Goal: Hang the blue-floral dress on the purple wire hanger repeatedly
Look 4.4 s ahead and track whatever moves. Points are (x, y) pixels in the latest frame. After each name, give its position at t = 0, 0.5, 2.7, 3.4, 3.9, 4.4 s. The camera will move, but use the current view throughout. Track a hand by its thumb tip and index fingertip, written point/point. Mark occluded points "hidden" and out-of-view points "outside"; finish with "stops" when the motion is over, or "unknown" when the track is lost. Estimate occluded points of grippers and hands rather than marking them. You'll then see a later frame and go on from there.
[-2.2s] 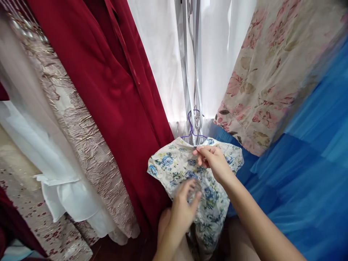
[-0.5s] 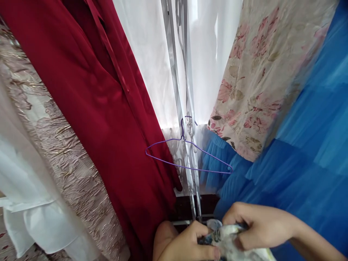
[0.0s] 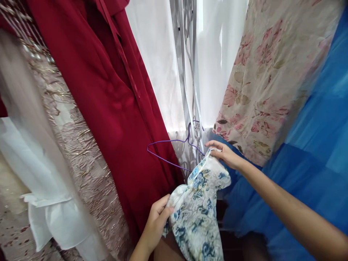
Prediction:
blue-floral white dress: (198, 214) (198, 211) hidden (194, 201) (206, 199) (205, 200)
purple wire hanger: (184, 151) (187, 154) hidden (206, 149) stops
left hand: (174, 206)/(178, 203) (150, 183)/(150, 189) unknown
right hand: (208, 153)/(206, 147) (213, 159)/(206, 149) unknown

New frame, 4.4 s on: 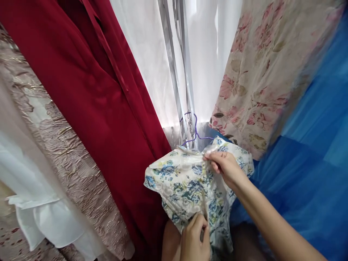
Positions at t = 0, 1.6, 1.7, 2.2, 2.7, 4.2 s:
blue-floral white dress: (198, 196) (215, 185) (217, 185) (218, 206) (227, 232) (190, 204)
purple wire hanger: (196, 140) (196, 140) (196, 140) (196, 140) (196, 140) (200, 151)
left hand: (204, 228)/(207, 234) (177, 173)/(178, 178) (184, 176)/(184, 183) (208, 197)/(208, 207) (228, 242)/(228, 218) (173, 145)/(170, 143)
right hand: (206, 154)/(209, 164) (213, 198)/(208, 193) (213, 193)/(207, 177) (226, 180)/(225, 185) (214, 218)/(207, 212) (216, 180)/(209, 172)

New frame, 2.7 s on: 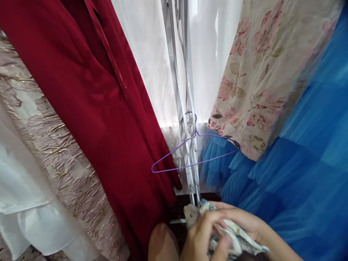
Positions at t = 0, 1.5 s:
blue-floral white dress: (228, 233) (190, 206)
left hand: (230, 243)/(229, 219) (173, 145)/(170, 144)
right hand: (215, 219)/(207, 214) (216, 181)/(209, 173)

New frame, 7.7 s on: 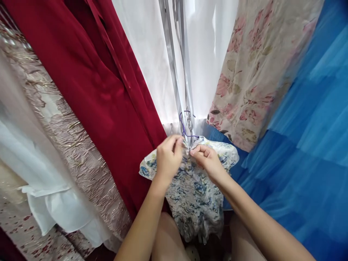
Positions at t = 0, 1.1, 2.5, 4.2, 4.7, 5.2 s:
blue-floral white dress: (191, 185) (220, 229) (196, 197) hidden hidden (193, 190)
purple wire hanger: (186, 136) (186, 136) (180, 145) hidden hidden (193, 139)
left hand: (179, 140)/(182, 141) (221, 206)/(226, 212) (161, 182)/(159, 185) unknown

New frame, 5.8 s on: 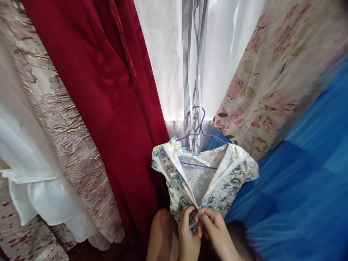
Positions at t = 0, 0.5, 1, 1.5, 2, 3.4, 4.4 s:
blue-floral white dress: (201, 188) (195, 187) (201, 191) (205, 191) (194, 180) (214, 230) (210, 213)
left hand: (195, 220)/(196, 213) (204, 218)/(206, 222) (198, 153)/(202, 148) (186, 141)/(187, 144) (142, 134)/(144, 141) (213, 220)/(217, 208) (172, 222)/(174, 216)
right hand: (198, 211)/(197, 225) (204, 153)/(201, 161) (204, 154)/(197, 157) (193, 159)/(189, 164) (197, 186)/(196, 193) unknown

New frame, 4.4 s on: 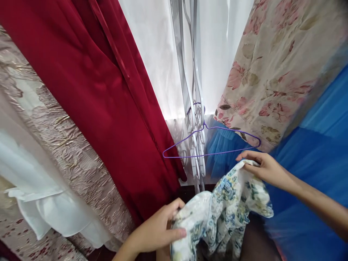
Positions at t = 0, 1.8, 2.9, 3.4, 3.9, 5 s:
blue-floral white dress: (223, 212) (217, 189) hidden hidden (187, 200) (201, 185)
purple wire hanger: (208, 141) hidden hidden hidden (193, 141) (193, 141)
left hand: (185, 224)/(186, 218) (165, 149)/(166, 147) unknown

